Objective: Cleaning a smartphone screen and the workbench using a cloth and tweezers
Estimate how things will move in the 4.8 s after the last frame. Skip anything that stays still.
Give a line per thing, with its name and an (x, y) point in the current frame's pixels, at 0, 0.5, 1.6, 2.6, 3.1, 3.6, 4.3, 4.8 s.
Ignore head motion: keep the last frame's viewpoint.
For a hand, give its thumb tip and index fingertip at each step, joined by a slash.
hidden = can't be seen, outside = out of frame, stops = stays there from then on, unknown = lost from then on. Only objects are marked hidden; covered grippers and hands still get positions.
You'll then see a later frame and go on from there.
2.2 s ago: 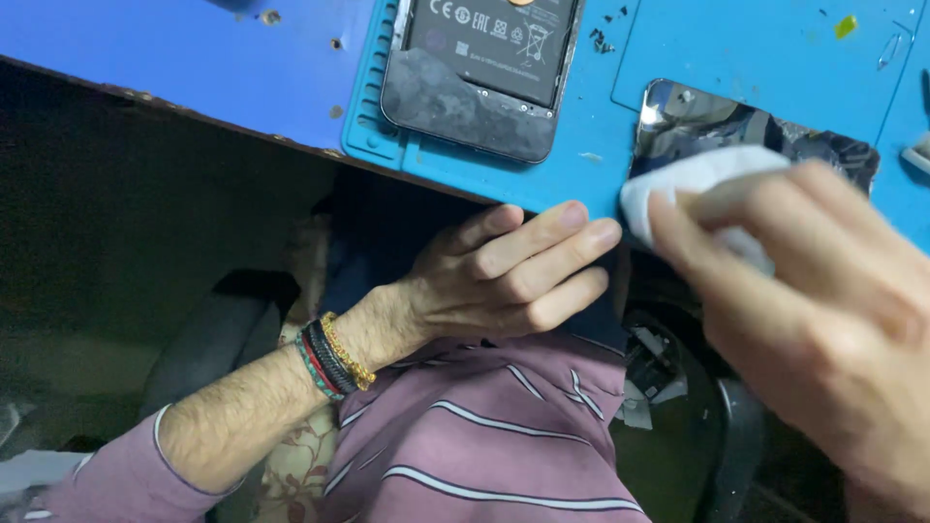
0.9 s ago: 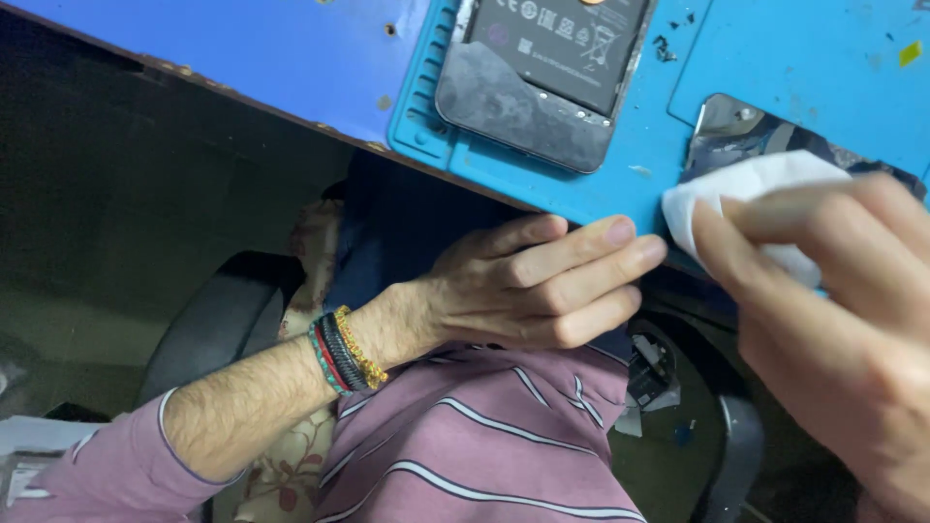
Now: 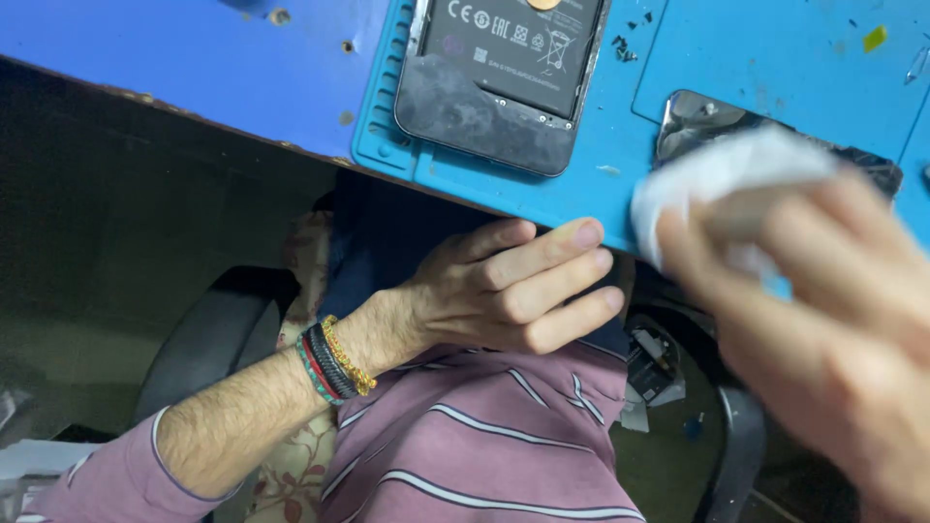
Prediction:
white cleaning cloth: (715, 182) (736, 168) (734, 198) (777, 216) (770, 211) (754, 197) (804, 217) (726, 194)
left hand: (596, 295)/(614, 300) (583, 293)/(611, 300) (586, 291)/(609, 297) (585, 277)/(610, 291) (585, 277)/(611, 291) (583, 274)/(607, 289) (585, 274)/(612, 290) (591, 281)/(612, 287)
right hand: (727, 244)/(661, 203) (726, 224)/(675, 190) (738, 262)/(687, 221) (769, 273)/(710, 240) (764, 262)/(711, 237) (783, 277)/(728, 249) (748, 300)/(709, 250) (784, 307)/(729, 265)

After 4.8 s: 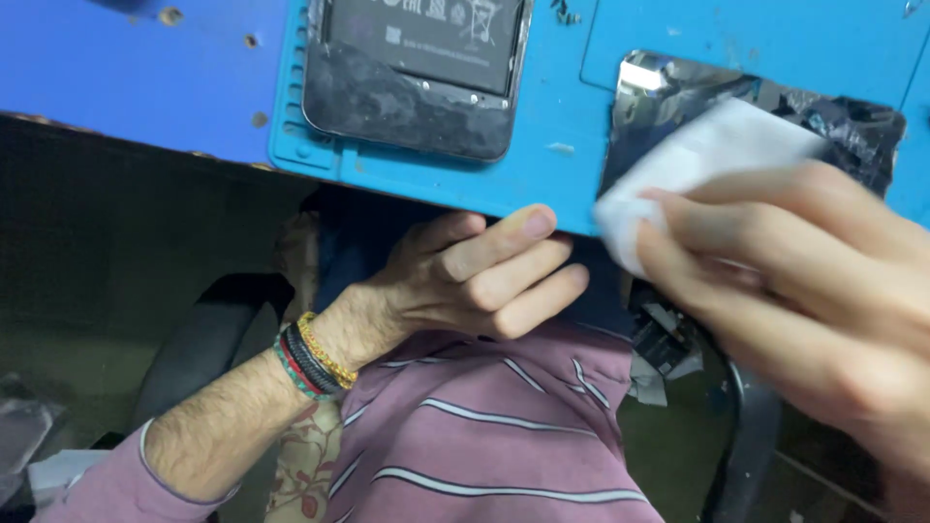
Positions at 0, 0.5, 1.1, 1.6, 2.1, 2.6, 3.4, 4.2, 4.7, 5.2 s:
white cleaning cloth: (695, 167) (736, 164) (742, 133) (740, 138) (748, 137) (747, 139) (740, 176) (752, 177) (784, 134) (761, 186)
right hand: (765, 290)/(701, 246) (777, 265)/(733, 227) (755, 231)/(695, 182) (774, 230)/(714, 189) (765, 239)/(699, 203) (778, 191)/(713, 178) (743, 243)/(697, 186) (750, 244)/(702, 187) (761, 224)/(713, 170) (748, 282)/(700, 217)

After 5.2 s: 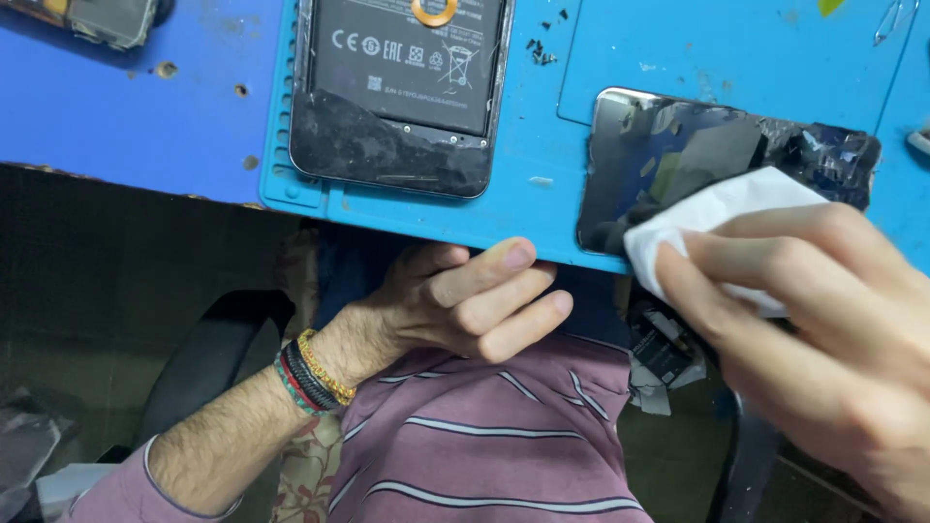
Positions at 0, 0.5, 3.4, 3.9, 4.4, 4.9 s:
white cleaning cloth: (719, 215) (757, 188) hidden hidden (774, 197) (842, 215)
left hand: (541, 285)/(556, 306) (546, 286)/(564, 305) (606, 245)/(622, 249) (602, 244)/(619, 255) (597, 246)/(621, 261) (608, 260)/(630, 264)
right hand: (711, 306)/(664, 244) (734, 286)/(687, 222) unknown

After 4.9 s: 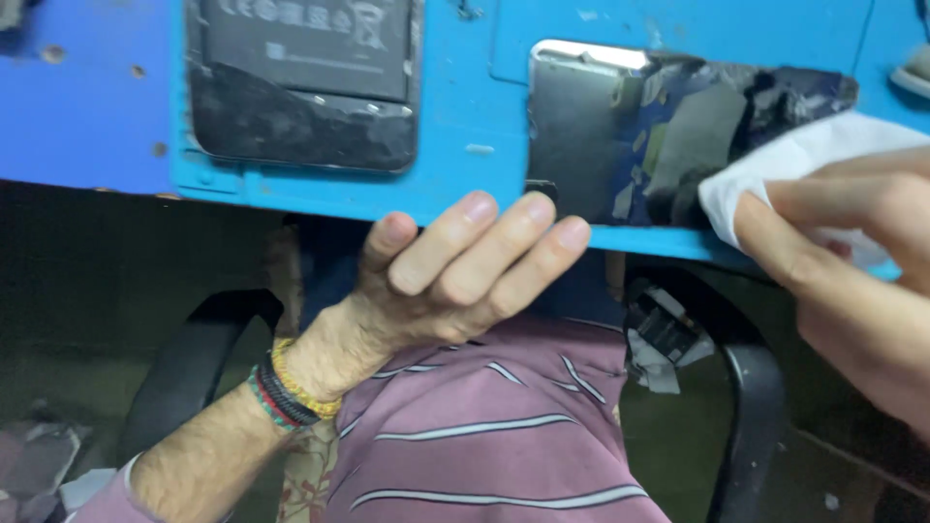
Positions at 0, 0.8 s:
left hand: (568, 231)/(580, 231) (578, 248)/(584, 234)

